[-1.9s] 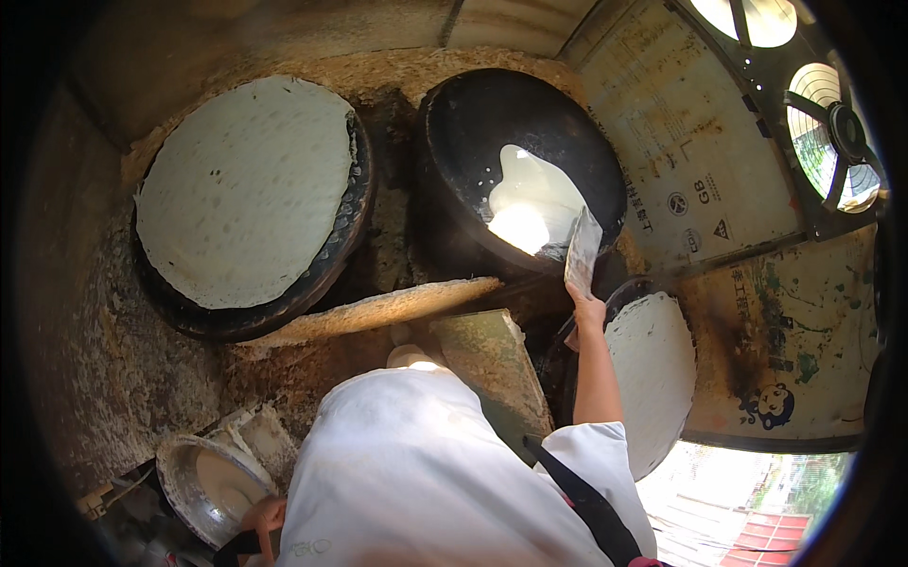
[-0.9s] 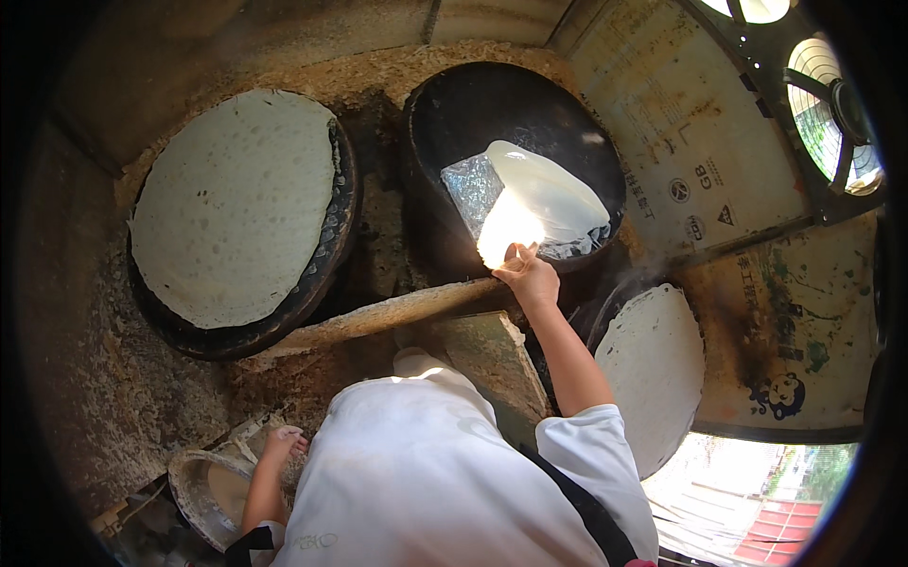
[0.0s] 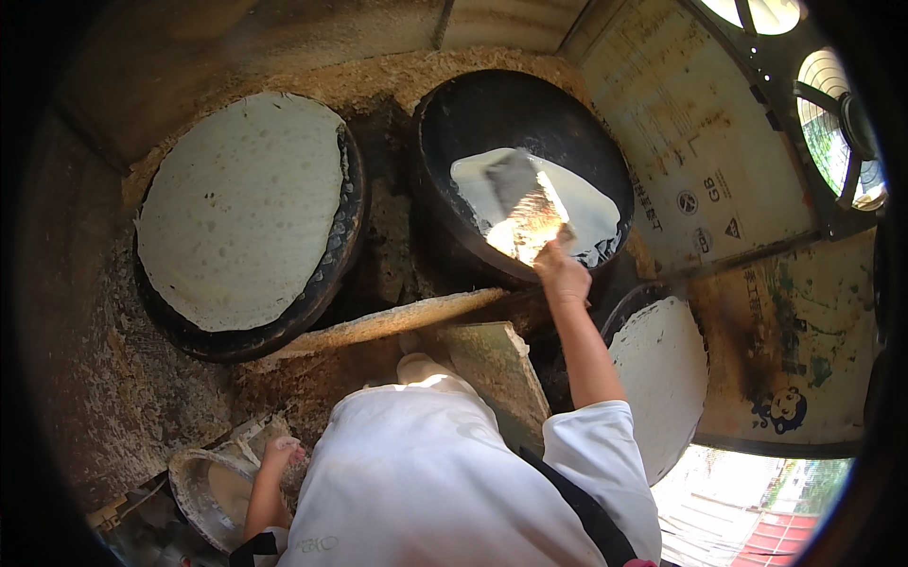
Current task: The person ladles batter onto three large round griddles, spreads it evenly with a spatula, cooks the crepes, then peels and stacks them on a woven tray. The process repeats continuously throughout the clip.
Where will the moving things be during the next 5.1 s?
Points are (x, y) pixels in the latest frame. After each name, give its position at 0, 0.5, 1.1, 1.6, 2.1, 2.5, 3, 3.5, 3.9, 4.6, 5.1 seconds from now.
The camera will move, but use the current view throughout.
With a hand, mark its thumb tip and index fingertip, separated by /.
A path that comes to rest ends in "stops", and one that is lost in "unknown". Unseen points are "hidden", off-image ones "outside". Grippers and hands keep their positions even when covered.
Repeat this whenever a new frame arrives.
metal spreading spatula: (528, 198) (529, 194) (613, 223) (479, 178) (617, 196) (473, 171) (618, 199) (473, 161) (614, 186) (488, 139) (597, 147)
left hand: (294, 444)/(298, 441) (299, 446)/(303, 441) (305, 451)/(309, 448) (301, 449)/(305, 445) (306, 453)/(311, 449) (300, 446)/(304, 442) (304, 450)/(310, 448) (301, 439)/(308, 437) (303, 449)/(309, 447) (308, 434)/(314, 432) (309, 443)/(316, 444)
right hand: (537, 266)/(553, 245) (529, 239)/(536, 246) (606, 251)/(610, 262) (505, 237)/(513, 221) (610, 223)/(605, 241) (496, 217)/(503, 202) (612, 220)/(616, 236) (491, 200)/(502, 196) (607, 210)/(617, 216) (509, 183)/(515, 169) (597, 166)/(592, 180)

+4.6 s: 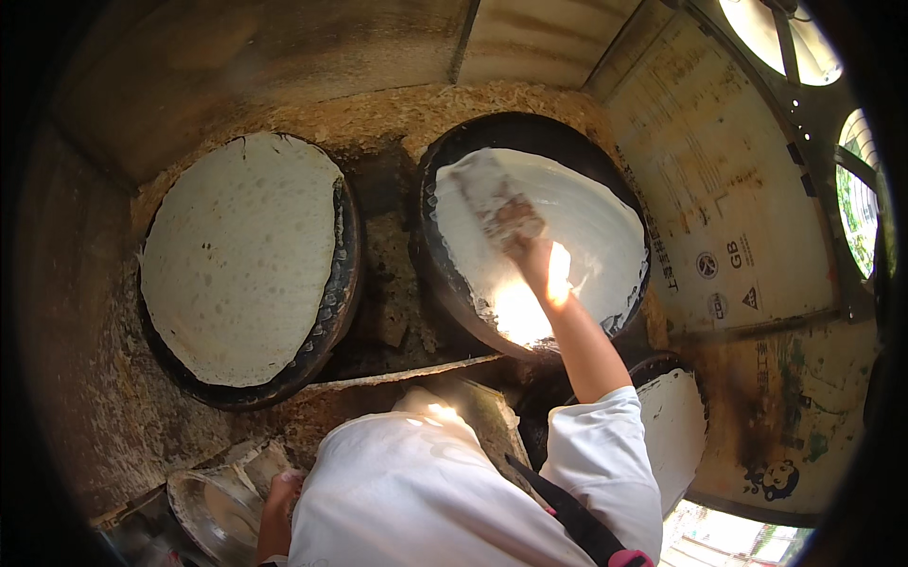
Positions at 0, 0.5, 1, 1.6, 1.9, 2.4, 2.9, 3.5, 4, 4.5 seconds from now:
metal spreading spatula: (497, 201) (616, 212) (504, 180) (574, 168) (481, 185) (625, 204) (494, 165) (616, 189) (622, 180) (289, 233)
left hand: (298, 476)/(304, 474) (300, 480)/(306, 481) (304, 475)/(310, 472) (303, 476)/(309, 476) (306, 477)/(314, 475) (312, 487)/(318, 487) (314, 478)/(322, 477) (312, 476)/(318, 477) (307, 474)/(314, 473) (333, 511)/(337, 510)
right hand: (515, 252)/(523, 236) (613, 235)/(607, 247) (522, 232)/(525, 225) (581, 201)/(578, 214) (502, 226)/(505, 210) (618, 218)/(618, 236) (515, 201)/(531, 195) (619, 219)/(635, 231) (623, 208)/(641, 216) (353, 245)/(351, 209)

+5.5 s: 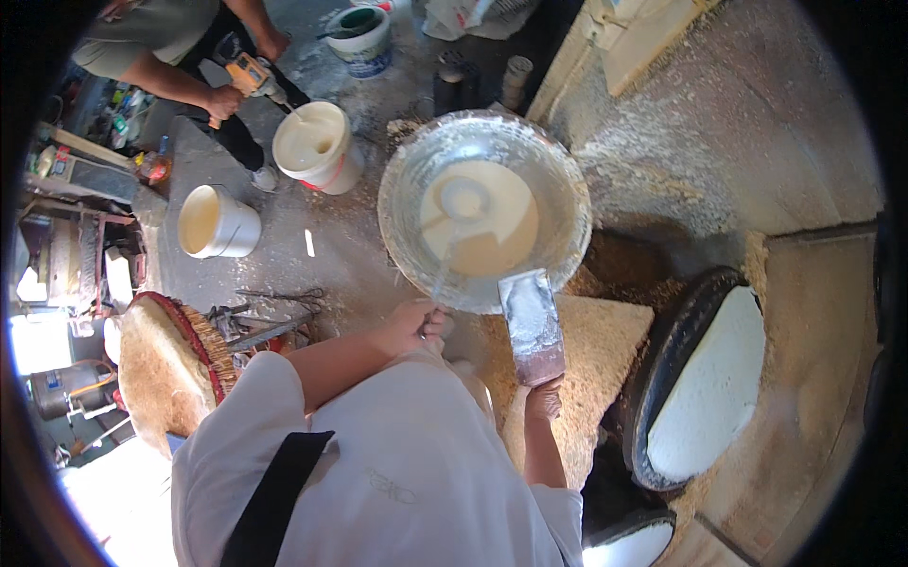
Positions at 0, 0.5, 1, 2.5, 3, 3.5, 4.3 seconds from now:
metal spreading spatula: (532, 327) (527, 289) (522, 356) hidden hidden (452, 221) (452, 221)
long-handled metal ladle: (457, 220) (447, 249) (449, 247) hidden hidden hidden hidden
blue scraper: hidden hidden hidden (189, 445) (185, 436) (292, 470) (616, 451)
left hand: (439, 304)/(440, 311) (414, 317)/(414, 324) (394, 299)/(390, 310) (401, 317)/(406, 317) (417, 324)/(422, 322) (419, 329)/(421, 329) (480, 327)/(474, 325)
right hand: (539, 384)/(566, 375) (522, 363)/(551, 356) (518, 420)/(541, 401) (184, 438)/(167, 420) (203, 454)/(190, 432) (272, 545)/(272, 537) (611, 461)/(608, 456)

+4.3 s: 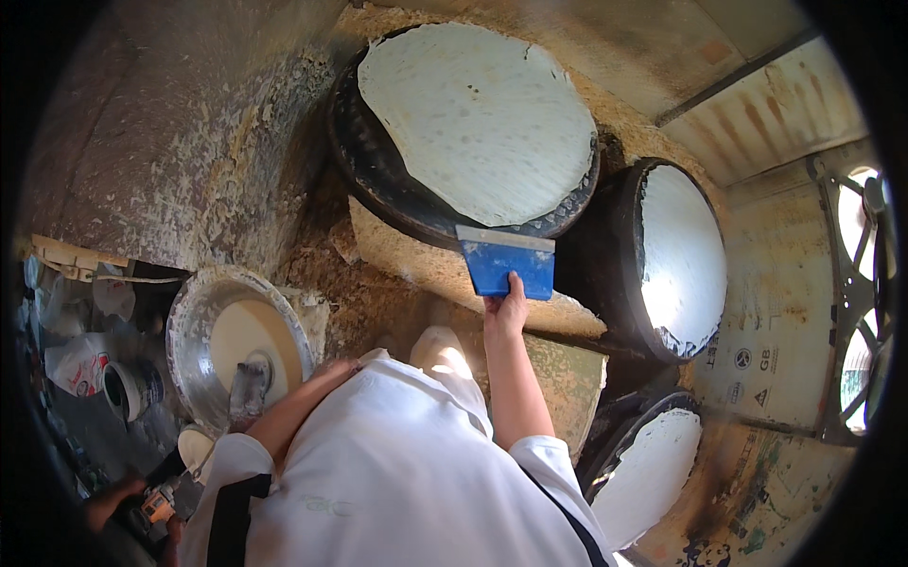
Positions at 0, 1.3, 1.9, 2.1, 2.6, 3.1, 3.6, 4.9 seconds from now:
blue scraper: (506, 262) (601, 126) (597, 192) (557, 231) (528, 240) (572, 180) (516, 99) (432, 365)
large round crepe: (478, 122) (478, 122) (478, 122) (478, 122) (489, 98) (504, 75) (524, 28) (460, 241)
left hand: (355, 368)/(356, 370) (382, 347)/(385, 345) (449, 261)/(441, 251) (500, 232)/(490, 197) (522, 174)/(520, 171) (542, 125)/(545, 121) (530, 2)/outside (335, 299)/(334, 279)
right hand: (516, 272)/(513, 271) (603, 129)/(607, 130) (604, 184)/(604, 167) (561, 214)/(564, 194) (544, 244)/(544, 233) (590, 207)/(581, 181) (546, 112)/(530, 93) (470, 384)/(468, 358)

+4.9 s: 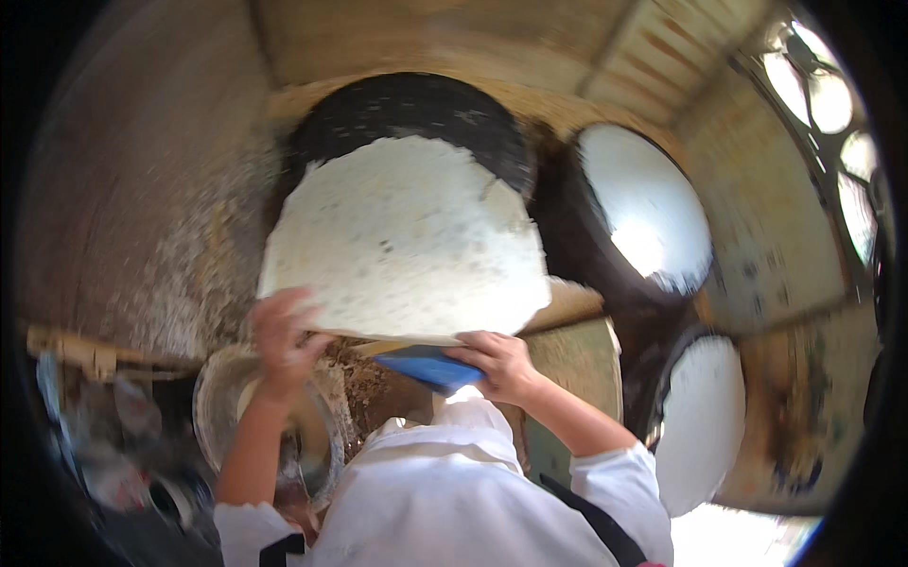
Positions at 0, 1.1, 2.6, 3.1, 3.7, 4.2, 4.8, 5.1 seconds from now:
long-handled metal ladle: hidden hidden hidden hidden hidden (276, 500) (276, 500) (281, 480)
blue scraper: (423, 364) outside outside (664, 501) (649, 562) hidden hidden hidden
large round crepe: (404, 244) (604, 557) outside stops
left hand: (320, 328)/(312, 308) (581, 495)/(582, 501) (429, 426)/(433, 413) (406, 412)/(409, 403) (407, 418)/(411, 411) (413, 439)/(414, 425) (265, 516)/(247, 511) (297, 523)/(296, 528)
right hand: (466, 373)/(452, 346) outside outside (645, 508)/(655, 511) outside outside (665, 450)/(673, 440) (399, 475)/(396, 473)

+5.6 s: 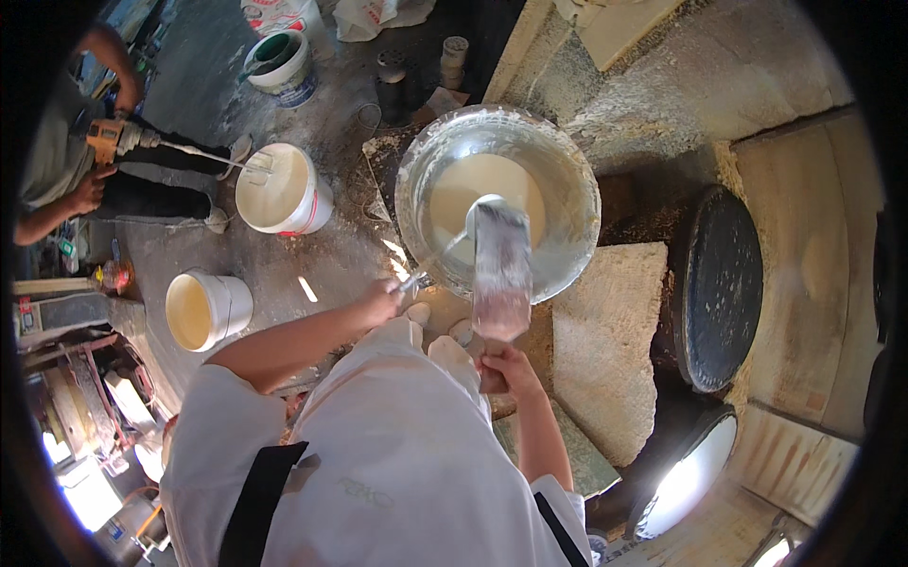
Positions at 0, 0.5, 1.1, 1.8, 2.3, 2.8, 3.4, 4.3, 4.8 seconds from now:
metal spreading spatula: (501, 272) (520, 312) (584, 303) (548, 248) (522, 217) (533, 302) (548, 331) (666, 366) (683, 374)
long-handled metal ladle: (465, 234) (448, 180) (508, 252) (478, 176) (444, 205) (480, 255) (529, 222) (725, 309) (790, 329)
left hand: (405, 291)/(399, 299) (380, 212)/(375, 209) (432, 267)/(426, 277) (400, 221)/(396, 219) (399, 248)/(399, 243) (413, 289)/(403, 292) (439, 264)/(431, 273) (654, 334)/(649, 335) (727, 357)/(727, 372)
right hand: (487, 354)/(486, 354) (526, 379)/(543, 372) (558, 377)/(564, 377) (546, 309)/(572, 275) (528, 247)/(535, 244) (549, 363)/(569, 326) (536, 398)/(546, 398) (617, 409)/(619, 408) (655, 400)/(643, 399)

